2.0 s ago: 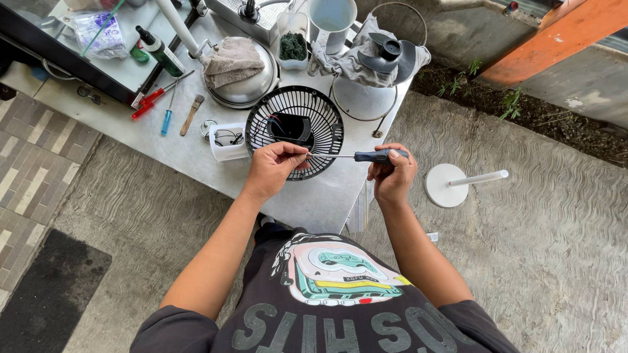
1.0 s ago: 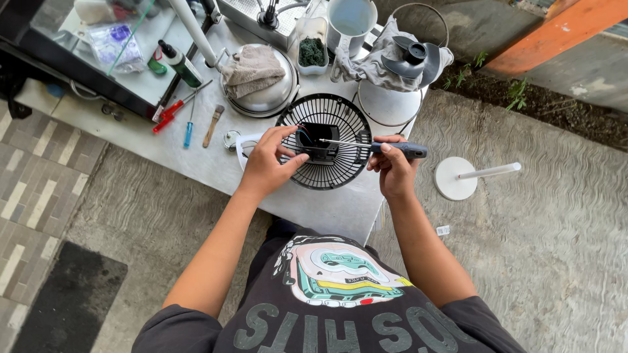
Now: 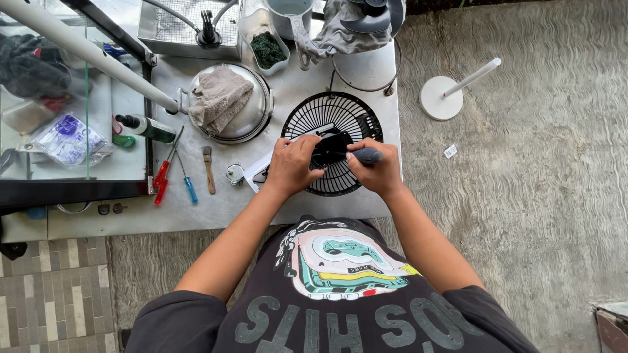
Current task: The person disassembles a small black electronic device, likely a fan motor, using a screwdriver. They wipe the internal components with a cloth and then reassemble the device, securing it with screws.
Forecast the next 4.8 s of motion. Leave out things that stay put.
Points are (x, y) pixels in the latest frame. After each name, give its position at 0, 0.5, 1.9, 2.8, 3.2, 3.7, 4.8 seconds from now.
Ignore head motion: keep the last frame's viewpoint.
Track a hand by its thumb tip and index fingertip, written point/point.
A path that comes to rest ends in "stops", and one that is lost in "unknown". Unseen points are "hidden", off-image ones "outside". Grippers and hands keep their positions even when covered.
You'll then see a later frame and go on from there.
screwdriver with dark blue handle: (363, 156) (353, 157) hidden (336, 155) (338, 152) hidden (337, 145)
black fan motor housing: (332, 149) (320, 151) (323, 172) (327, 168) (332, 160) (325, 164) (323, 161)
right hand: (349, 155)/(351, 149) (340, 157)/(343, 153) (323, 161)/(327, 143) (333, 159)/(341, 144) (322, 159)/(342, 143) (325, 155)/(318, 135) (331, 157)/(320, 141)

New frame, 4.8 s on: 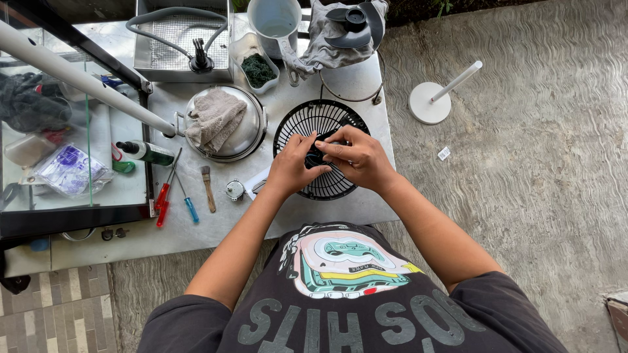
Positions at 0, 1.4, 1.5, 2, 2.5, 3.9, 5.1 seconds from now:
screwdriver with dark blue handle: (332, 145) hidden hidden hidden hidden hidden (423, 122)
black fan motor housing: (316, 154) (311, 155) (314, 151) (315, 149) (315, 151) (331, 153) (328, 146)
round black fan grille: (322, 149) (322, 149) (322, 149) (322, 149) (322, 149) (318, 153) (334, 147)
left hand: (327, 171)/(315, 134) (324, 162)/(322, 157) (324, 159)/(320, 150) (332, 159)/(323, 140) (326, 156)/(322, 145) (329, 164)/(325, 142) (332, 163)/(317, 135)
right hand: (327, 158)/(315, 143) (306, 153)/(326, 150) (313, 160)/(324, 147) (326, 153)/(320, 141) (328, 159)/(321, 144) (339, 175)/(339, 175) (405, 136)/(403, 129)

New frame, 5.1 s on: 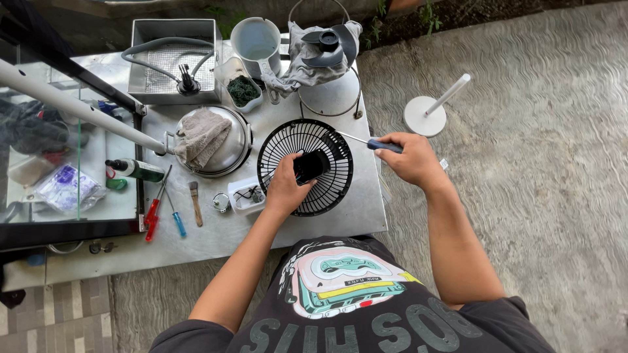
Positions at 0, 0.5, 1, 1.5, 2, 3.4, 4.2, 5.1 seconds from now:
screwdriver with dark blue handle: (376, 144) (347, 134) (339, 143) stops
black fan motor housing: (310, 166) (307, 179) (302, 185) (276, 182) (277, 179) (310, 161) (310, 153) (318, 153)
round black fan grille: (305, 168) (308, 175) (306, 184) (297, 173) stops
white plastic motor cover with wires: (247, 195) (247, 195) (247, 195) (247, 195) (247, 195) (271, 195) hidden (243, 206)
left hand: (314, 182)/(299, 155) (310, 190)/(294, 170) (305, 197)/(286, 179) (288, 193)/(258, 182) (273, 187)/(256, 177) (274, 192)/(271, 160) (285, 181)/(283, 167) (285, 184)/(283, 182)
right hand: (380, 154)/(379, 147) (343, 152)/(342, 134) (344, 146)/(342, 139) (314, 186)/(303, 157) (300, 194)/(290, 168) (311, 158)/(337, 155) (314, 168)/(313, 133) (332, 143)/(325, 136)

